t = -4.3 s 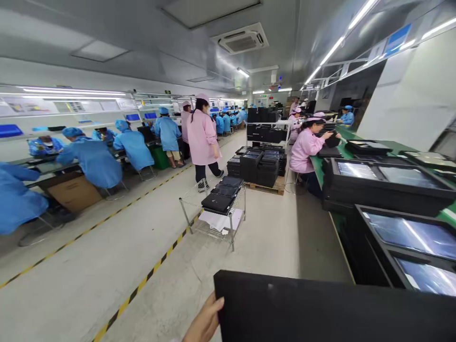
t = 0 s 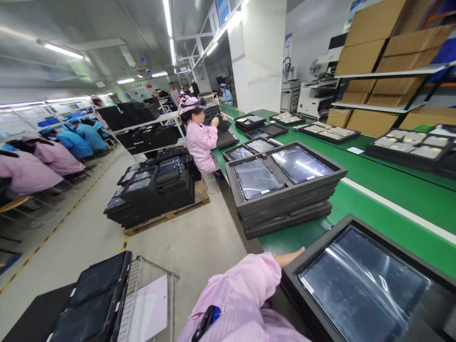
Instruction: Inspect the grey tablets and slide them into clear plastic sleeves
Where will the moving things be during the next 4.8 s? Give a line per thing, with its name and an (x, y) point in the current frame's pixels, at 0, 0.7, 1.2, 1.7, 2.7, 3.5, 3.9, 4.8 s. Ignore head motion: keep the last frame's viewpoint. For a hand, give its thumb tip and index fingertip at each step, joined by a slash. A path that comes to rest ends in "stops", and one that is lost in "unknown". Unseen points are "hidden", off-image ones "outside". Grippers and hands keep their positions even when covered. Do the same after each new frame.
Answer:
black foam two-slot tray: hidden outside outside outside (451, 337) stops
grey tablet: hidden (350, 276) (355, 279) (366, 276) (378, 267) stops
clear protective film: hidden (350, 276) (356, 279) (363, 277) hidden (317, 267) (328, 293) (367, 276)

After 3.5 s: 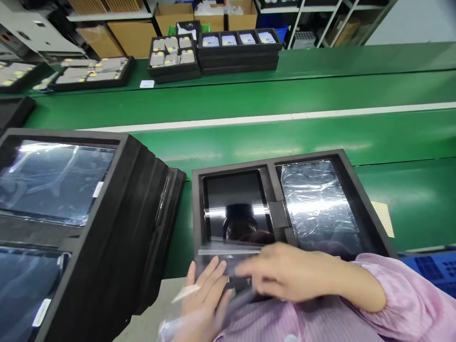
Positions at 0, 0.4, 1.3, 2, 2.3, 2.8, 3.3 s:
clear protective film: (221, 276) (243, 278) (242, 227) (232, 218) stops
wrinkled clear protective film: (318, 207) (318, 207) (318, 207) (318, 207) (305, 207) (318, 232) (306, 217)
left hand: (225, 288)/(231, 281) (220, 286)/(229, 279) (260, 190)/(246, 173) (314, 257)/(307, 222) (305, 257)/(307, 227) (297, 221)/(292, 199) (284, 211)/(276, 181)
right hand: (256, 272)/(234, 265) (272, 285)/(260, 287) (357, 242)/(368, 223) (389, 209)/(380, 197) (323, 158)/(319, 156) (382, 225)/(380, 238) (372, 241)/(352, 239)

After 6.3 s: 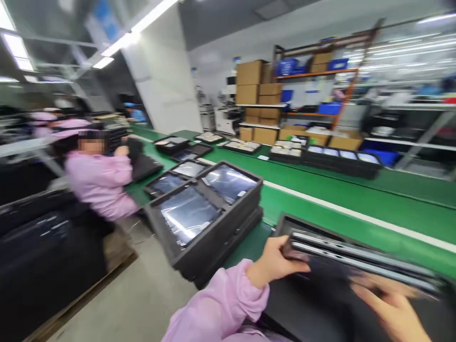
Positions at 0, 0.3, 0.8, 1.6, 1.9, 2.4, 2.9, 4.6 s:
grey tablet: (356, 277) (330, 272) (336, 292) (339, 287) (332, 273) (332, 273) (332, 272) (336, 295)
grey tablet: (363, 254) (340, 262) (344, 276) (345, 271) (341, 257) (340, 256) (339, 255) (341, 271)
left hand: (317, 275)/(300, 259) (316, 274)/(310, 238) (323, 296)/(321, 267) (326, 287)/(322, 263) (323, 273)/(317, 254) (327, 273)/(319, 256) (326, 274)/(318, 256) (325, 286)/(322, 261)
right hand: (353, 289)/(352, 281) (380, 298)/(366, 256) (382, 322)/(372, 282) (383, 311)/(365, 275) (374, 284)/(385, 263) (348, 272)/(329, 266) (343, 271)/(325, 270) (398, 326)/(385, 311)

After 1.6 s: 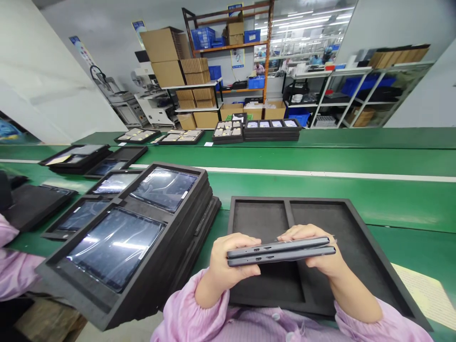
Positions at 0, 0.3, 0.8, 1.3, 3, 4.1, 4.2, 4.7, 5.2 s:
grey tablet: (281, 256) (274, 246) (270, 247) (269, 246) (277, 263) (270, 259) (268, 257) (266, 244) (277, 242)
grey tablet: (278, 247) (272, 237) (270, 238) (270, 237) (274, 250) (268, 248) (267, 247) (265, 234) (294, 238)
left hand: (263, 278)/(260, 249) (260, 264)/(256, 241) (262, 263)/(258, 242) (262, 263)/(257, 243) (264, 275)/(259, 249) (246, 264)/(249, 245) (246, 261)/(248, 244) (244, 249)/(246, 235) (253, 198)/(259, 207)
right hand: (307, 268)/(293, 241) (298, 249)/(301, 228) (275, 255)/(262, 256) (272, 258)/(259, 262) (315, 281)/(304, 277) (328, 274)/(297, 237) (328, 267)/(299, 243) (310, 243)/(296, 231) (283, 236)/(277, 209)

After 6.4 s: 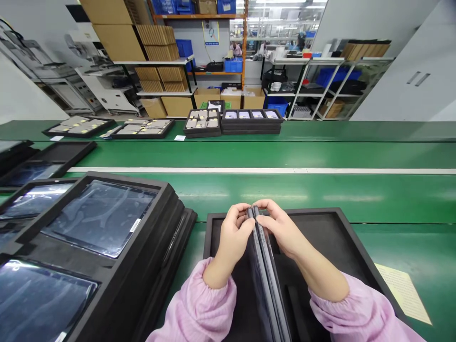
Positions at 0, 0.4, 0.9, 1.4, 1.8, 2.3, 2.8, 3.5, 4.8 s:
grey tablet: (264, 277) (268, 281) (271, 295) (275, 300) (283, 302) (286, 306) (298, 297) (302, 295) outside
grey tablet: (272, 276) (276, 280) (280, 293) (289, 299) (293, 300) (301, 306) (314, 298) (315, 296) outside
left hand: (253, 220)/(251, 209) (257, 229)/(252, 208) (261, 230)/(253, 208) (263, 236)/(255, 205) (269, 248)/(256, 217) (274, 299)/(267, 253) (290, 294)/(280, 247) (294, 293)/(284, 253) outside/(303, 283)
right hand: (255, 219)/(253, 208) (261, 232)/(254, 208) (261, 232)/(257, 207) (270, 239)/(263, 207) (278, 259)/(274, 220) (298, 290)/(287, 247) (313, 283)/(297, 246) (322, 304)/(302, 250) (362, 323)/(303, 243)

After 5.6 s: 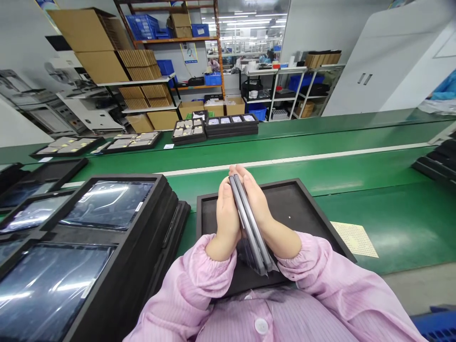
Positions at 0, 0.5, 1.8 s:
grey tablet: (247, 224) (247, 227) (242, 243)
grey tablet: (254, 222) (255, 225) (251, 241)
right hand: (244, 173)/(235, 166) (245, 175)/(234, 167) (254, 216)/(237, 184)

